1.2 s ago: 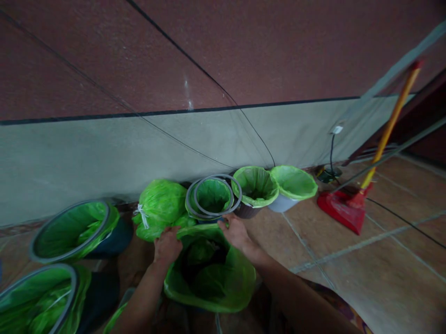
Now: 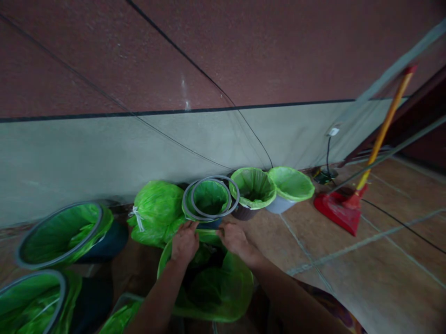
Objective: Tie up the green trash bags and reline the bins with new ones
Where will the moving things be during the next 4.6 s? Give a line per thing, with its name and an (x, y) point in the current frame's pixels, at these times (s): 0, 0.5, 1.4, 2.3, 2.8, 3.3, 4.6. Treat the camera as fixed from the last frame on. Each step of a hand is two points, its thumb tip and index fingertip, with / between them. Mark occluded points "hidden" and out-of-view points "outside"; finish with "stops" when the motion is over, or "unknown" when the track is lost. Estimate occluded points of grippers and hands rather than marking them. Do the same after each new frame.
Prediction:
left hand: (196, 234)/(199, 223) (209, 231)/(214, 226) (206, 234)/(211, 224) (203, 234)/(209, 225) (192, 232)/(196, 218) (201, 230)/(203, 219) (169, 292)/(163, 301)

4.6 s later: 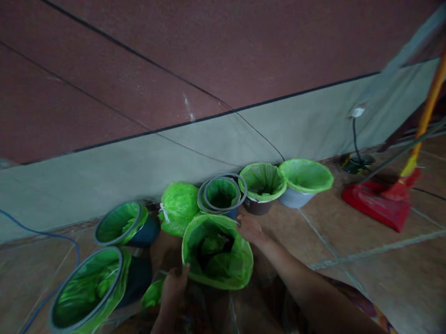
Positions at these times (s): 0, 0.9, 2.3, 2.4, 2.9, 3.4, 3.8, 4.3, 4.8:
green drawstring trash bag: (216, 250) (209, 259) (207, 249) (207, 249) (207, 255) stops
left hand: (187, 265)/(184, 273) (172, 232)/(174, 231) (196, 217)/(198, 224) (197, 217)/(199, 223) (214, 231)/(214, 237) (211, 221)/(212, 231) (208, 224)/(210, 227) (209, 229)/(219, 225) (207, 223)/(213, 219)
right hand: (239, 227)/(237, 223) (215, 214)/(212, 209) (225, 242)/(227, 234) (224, 249)/(229, 245) (206, 224)/(212, 235) (211, 225)/(213, 226) (213, 244)/(215, 252) unknown

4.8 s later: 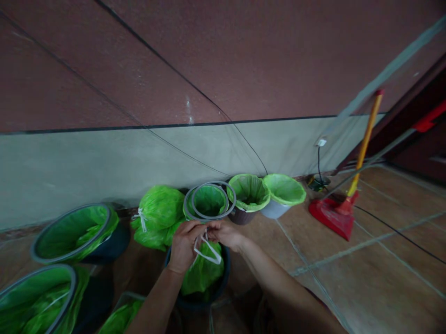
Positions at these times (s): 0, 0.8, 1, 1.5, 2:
left hand: (203, 232)/(209, 227) (192, 230)/(191, 239) (198, 226)/(196, 236) (208, 232)/(206, 240) (205, 232)/(204, 233)
right hand: (206, 238)/(201, 236) (217, 234)/(213, 238) (208, 231)/(209, 238) (207, 225)/(204, 210) (209, 233)/(203, 229)

